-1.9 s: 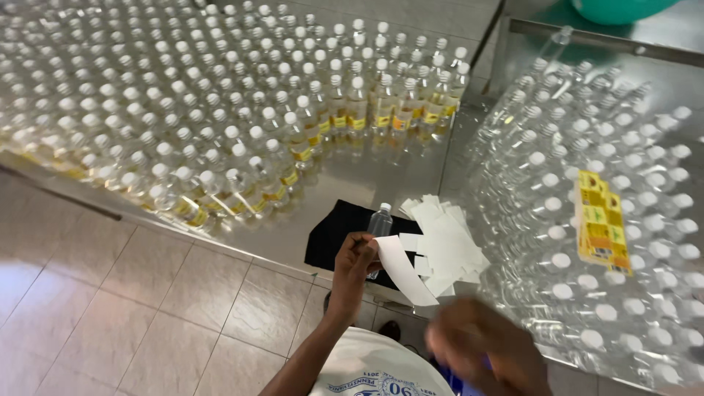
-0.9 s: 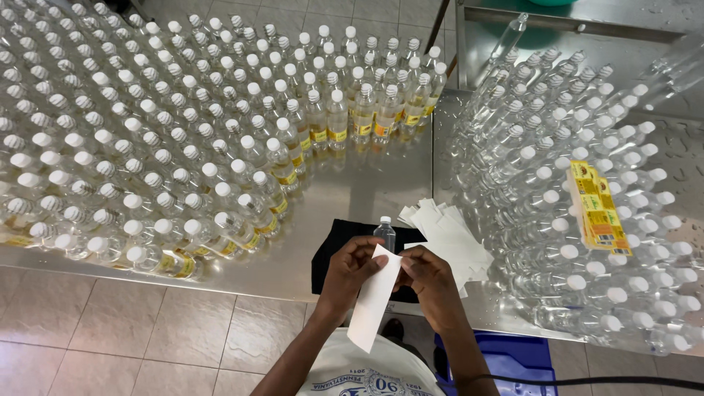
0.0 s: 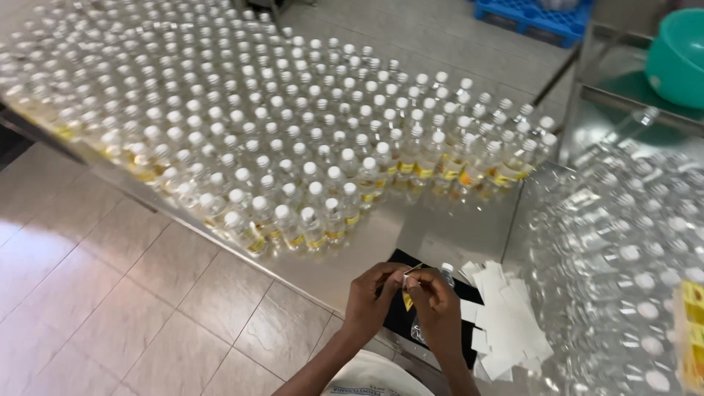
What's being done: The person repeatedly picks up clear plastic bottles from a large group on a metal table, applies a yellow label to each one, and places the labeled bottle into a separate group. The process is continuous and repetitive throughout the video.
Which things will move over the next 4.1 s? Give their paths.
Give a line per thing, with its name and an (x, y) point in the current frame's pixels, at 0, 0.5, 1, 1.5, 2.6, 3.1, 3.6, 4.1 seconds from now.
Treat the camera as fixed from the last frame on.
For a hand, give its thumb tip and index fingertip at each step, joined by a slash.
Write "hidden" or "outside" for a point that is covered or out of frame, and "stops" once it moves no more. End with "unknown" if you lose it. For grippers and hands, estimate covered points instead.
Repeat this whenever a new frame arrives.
yellow bottle label: (408, 293) (400, 318) (434, 321) (492, 361) (434, 330) (406, 284) (430, 280) (433, 312)
white label backing strip: (407, 283) (395, 314) (439, 328) (502, 369) (464, 316) (538, 319) hidden hidden
left hand: (402, 274)/(410, 271) (388, 308)/(393, 301) (391, 340)/(401, 334) (494, 364)/(485, 342) (443, 307)/(445, 299) (398, 266)/(397, 265) (448, 297)/(444, 271) (425, 310)/(420, 316)
right hand: (410, 282)/(405, 283) (400, 311)/(396, 310) (488, 328)/(482, 327) (512, 349)/(500, 341) (473, 306)/(456, 293) (536, 311)/(569, 318) (444, 297)/(449, 288) (443, 312)/(439, 319)

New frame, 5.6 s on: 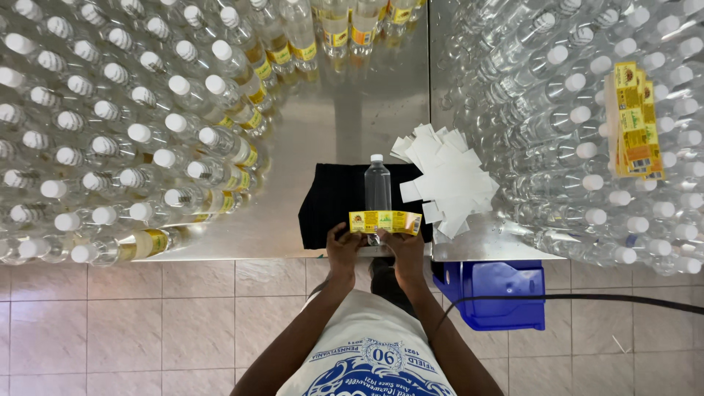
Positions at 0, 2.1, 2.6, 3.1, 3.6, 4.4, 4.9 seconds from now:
yellow bottle label: (384, 222) (206, 235) stops
clear plastic bottle with white cap: hidden hidden (548, 224) (456, 216) (384, 205) (375, 205) (375, 205)
yellow bottle label: hidden (620, 123) (651, 154) (529, 183) (424, 177) (363, 198) (367, 212)
white label backing strip: hidden hidden hidden hidden hidden (363, 198) (367, 212)
left hand: (359, 233)/(346, 224) (297, 220)/(282, 212) (559, 240)/(550, 204) (462, 215)/(447, 200) (389, 196)/(361, 180) (360, 205)/(358, 196) (358, 210)/(364, 206)
right hand: (376, 231)/(408, 214) (628, 148)/(644, 143) (666, 190)/(668, 183) (556, 215)/(550, 204) (456, 210)/(451, 197) (366, 218)/(369, 197) (367, 228)/(375, 198)

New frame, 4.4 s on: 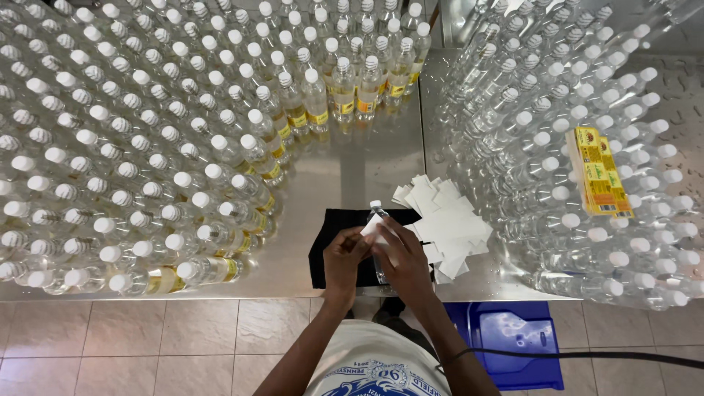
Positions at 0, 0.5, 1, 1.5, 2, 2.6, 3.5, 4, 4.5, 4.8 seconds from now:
yellow bottle label: (373, 230) (377, 241) (387, 266) (418, 273) (453, 235) (445, 236) (402, 236) (382, 244) (325, 258) (312, 272)
white label backing strip: (373, 230) (377, 241) (387, 266) (418, 273) (453, 235) (445, 236) (402, 236) (382, 244) (325, 258) (312, 272)
left hand: (370, 237)/(368, 230) (369, 241)/(374, 237) (383, 233)/(387, 230) (424, 234)/(418, 225) (435, 251)/(426, 234) (445, 242)/(426, 213) (396, 240)/(385, 229) (371, 242)/(366, 228) (326, 253)/(331, 245) (287, 273)/(297, 263)
right hand: (376, 248)/(379, 228) (378, 254)/(384, 229) (412, 244)/(405, 238) (438, 235)/(425, 238) (502, 216)/(493, 216) (456, 238)/(441, 220) (404, 251)/(403, 218) (379, 253)/(378, 225) (336, 246)/(328, 239) (325, 247)/(321, 254)

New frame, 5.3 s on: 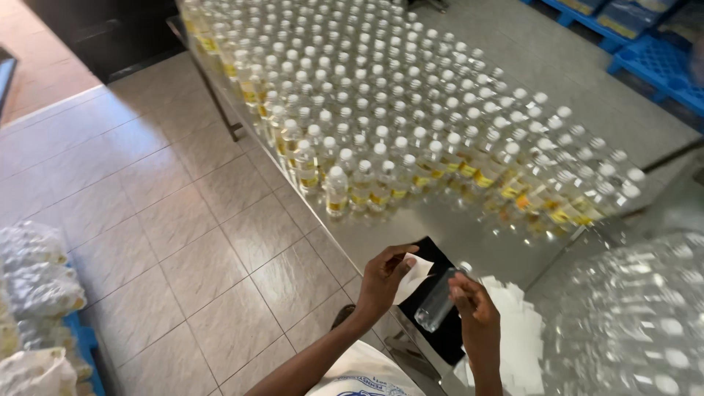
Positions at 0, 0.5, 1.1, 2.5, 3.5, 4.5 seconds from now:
yellow bottle label: (411, 277) (483, 338) (495, 374) (467, 311) (449, 285) (428, 296)
white label backing strip: (411, 277) (483, 338) (492, 353) (505, 311) hidden hidden
left hand: (412, 259)/(417, 251) (480, 325)/(476, 311) (497, 335)/(503, 346) (481, 302)/(483, 299) (418, 294)/(415, 283) (424, 293)/(409, 282)
right hand: (451, 289)/(449, 281) (511, 341)/(504, 334) (506, 361)/(503, 349) (509, 319)/(513, 315) (463, 296)/(464, 296) (441, 302)/(441, 308)

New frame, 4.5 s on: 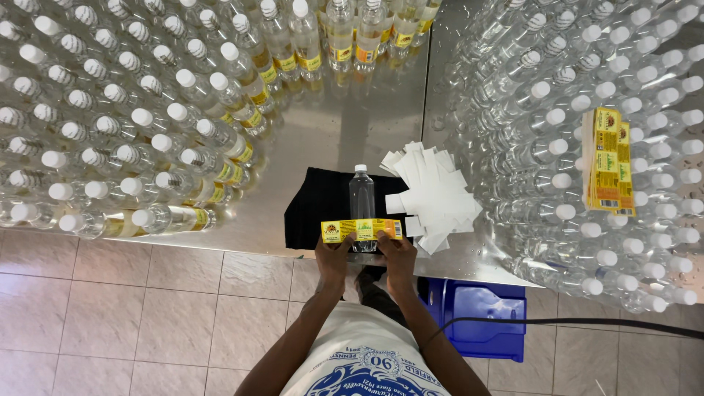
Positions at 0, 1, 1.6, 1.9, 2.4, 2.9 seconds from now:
clear plastic bottle with white cap: (363, 208) (363, 208) (326, 200) (293, 219) (296, 169) (290, 92)
yellow bottle label: (362, 230) (367, 228) (353, 218) (319, 226) (304, 181) (295, 106)
left hand: (356, 232)/(339, 226) (354, 231)/(331, 223) (355, 236)/(344, 214) (334, 243)/(315, 203) (315, 187)/(306, 175) (309, 106)/(272, 91)
right hand: (376, 230)/(380, 229) (360, 234)/(381, 225) (342, 245)/(392, 202) (326, 248)/(330, 216) (326, 219)/(333, 183) (454, 254)/(471, 236)

